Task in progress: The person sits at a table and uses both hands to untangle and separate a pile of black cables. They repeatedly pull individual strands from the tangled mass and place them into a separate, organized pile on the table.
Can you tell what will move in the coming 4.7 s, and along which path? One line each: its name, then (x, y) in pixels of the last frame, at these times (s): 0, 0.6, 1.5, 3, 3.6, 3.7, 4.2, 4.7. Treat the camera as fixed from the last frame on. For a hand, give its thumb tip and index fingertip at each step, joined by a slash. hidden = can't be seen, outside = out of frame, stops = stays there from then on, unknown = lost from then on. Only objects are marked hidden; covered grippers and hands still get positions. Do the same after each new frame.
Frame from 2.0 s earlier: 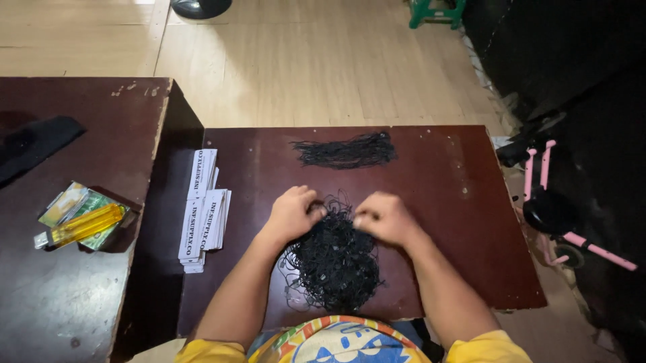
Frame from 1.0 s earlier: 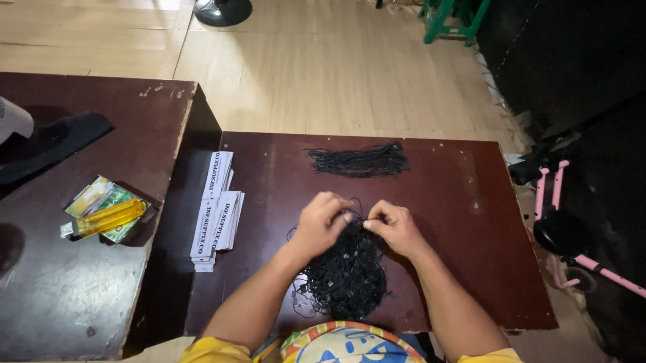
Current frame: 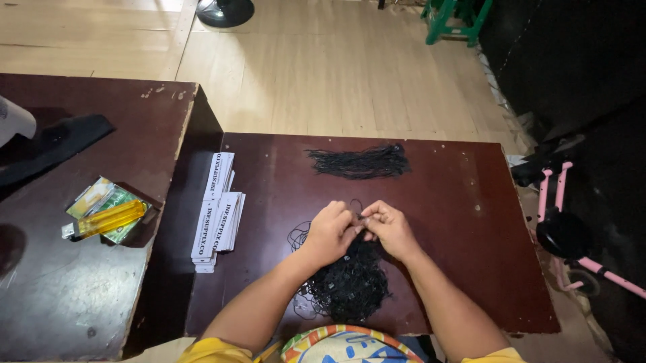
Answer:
thin black cord: (358, 221) (357, 220) (366, 220) (358, 193) (362, 179) (362, 179) (362, 179) hidden
left hand: (359, 225)/(352, 227) (357, 220)/(356, 220) (362, 230)/(362, 200) (315, 198)/(322, 179) (327, 202)/(319, 182) (331, 202)/(319, 179) (337, 200)/(319, 176) (336, 215)/(334, 213)
right hand: (366, 221)/(364, 215) (356, 228)/(359, 222) (369, 221)/(372, 220) (404, 199)/(397, 190) (393, 200)/(400, 186) (391, 199)/(400, 184) (388, 198)/(401, 180) (376, 210)/(369, 203)

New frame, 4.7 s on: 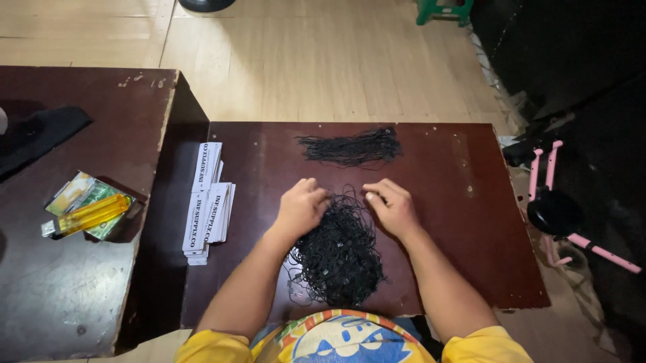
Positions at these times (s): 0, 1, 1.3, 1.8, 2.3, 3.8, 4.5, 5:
thin black cord: hidden (345, 207) (346, 206) (362, 181) (348, 180) hidden hidden hidden
left hand: (328, 202)/(326, 199) (346, 208)/(344, 209) (347, 212)/(353, 190) (324, 190)/(327, 190) (306, 183)/(302, 181) (297, 182)/(298, 178) (353, 210)/(350, 188) (333, 208)/(323, 203)
right hand: (368, 195)/(361, 188) (346, 214)/(345, 204) (351, 208)/(346, 203) (403, 178)/(399, 170) (393, 180)/(390, 175) (369, 205)/(364, 199) (357, 205)/(354, 203) (352, 215)/(352, 214)

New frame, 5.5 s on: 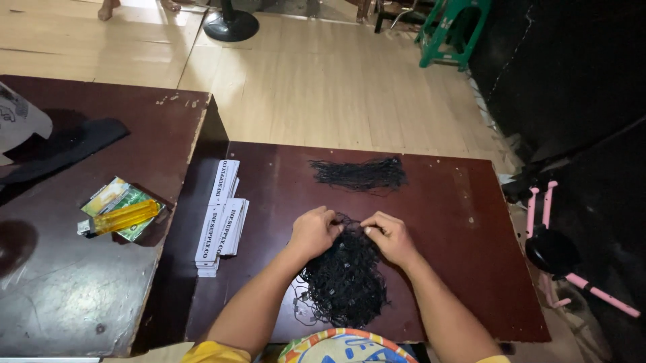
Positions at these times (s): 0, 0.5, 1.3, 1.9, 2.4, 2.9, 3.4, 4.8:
left hand: (341, 229)/(332, 225) (341, 234)/(333, 228) (337, 215)/(335, 216) (337, 229)/(332, 224) (358, 232)/(351, 233) (359, 240)/(360, 237) (334, 233)/(326, 224) (335, 230)/(330, 221)
right hand: (366, 229)/(361, 227) (361, 237)/(362, 239) (367, 233)/(365, 230) (359, 234)/(360, 232) (356, 234)/(356, 225) (372, 217)/(372, 222) (363, 253)/(363, 246) (367, 236)/(362, 231)

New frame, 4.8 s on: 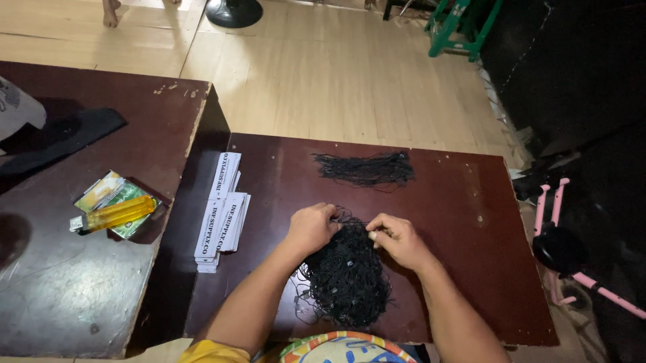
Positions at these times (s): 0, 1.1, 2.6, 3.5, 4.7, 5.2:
thin black cord: hidden (361, 222) (363, 234) (358, 190) (359, 200) (359, 197)
left hand: (339, 227)/(334, 217) (344, 226)/(346, 226) (363, 238)/(360, 239) (322, 198)/(313, 197) (335, 215)/(329, 195) (335, 214)/(329, 195)
right hand: (373, 234)/(368, 230) (378, 225)/(378, 225) (358, 242)/(357, 210) (392, 205)/(392, 198) (386, 212)/(385, 201) (384, 198)/(384, 194)

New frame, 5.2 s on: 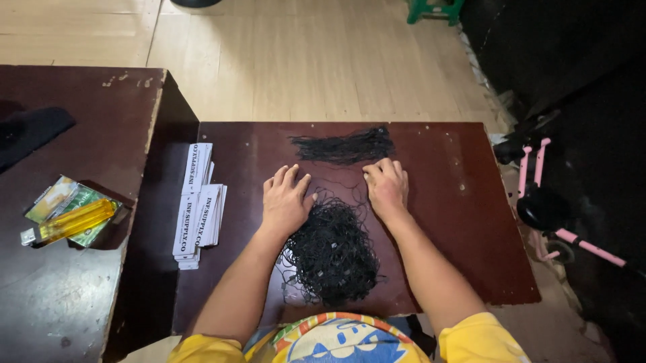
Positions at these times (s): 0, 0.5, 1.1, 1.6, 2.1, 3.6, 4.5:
thin black cord: hidden hidden hidden (355, 197) (355, 194) (343, 184) (341, 177)
left hand: (315, 196)/(308, 177) (315, 198)/(308, 178) (321, 193)/(308, 172) (333, 209)/(330, 177) (334, 217)/(332, 196) (294, 188)/(300, 182) (311, 195)/(301, 177)
right hand: (365, 176)/(365, 171) (371, 179)/(375, 181) (372, 183)/(378, 167) (366, 200)/(366, 196) (367, 193)/(372, 193) (390, 181)/(389, 178) (383, 191)/(380, 181)

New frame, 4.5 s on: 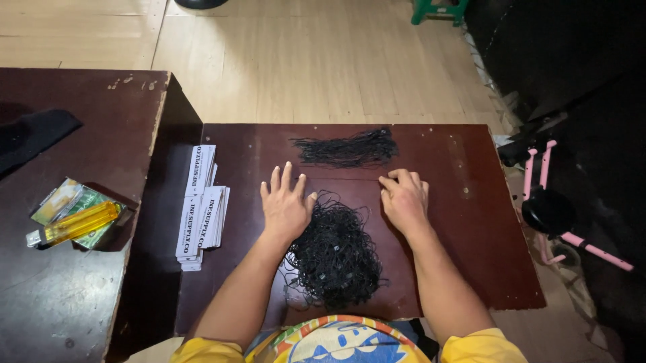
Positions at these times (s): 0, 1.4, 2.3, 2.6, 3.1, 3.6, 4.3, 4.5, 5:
left hand: (313, 196)/(303, 178) (323, 194)/(304, 170) (332, 200)/(327, 176) (312, 196)/(321, 191) (304, 191)/(313, 184) (344, 228)/(344, 218) (326, 214)/(319, 219) (321, 203)/(315, 212) (332, 206)/(332, 184)
right hand: (385, 193)/(382, 183) (373, 189)/(384, 166) (354, 197)/(353, 175) (355, 204)/(349, 199) (346, 222)/(348, 218) (360, 212)/(354, 207) (350, 219)/(350, 216) (354, 229)/(350, 222) (355, 215)/(357, 216)

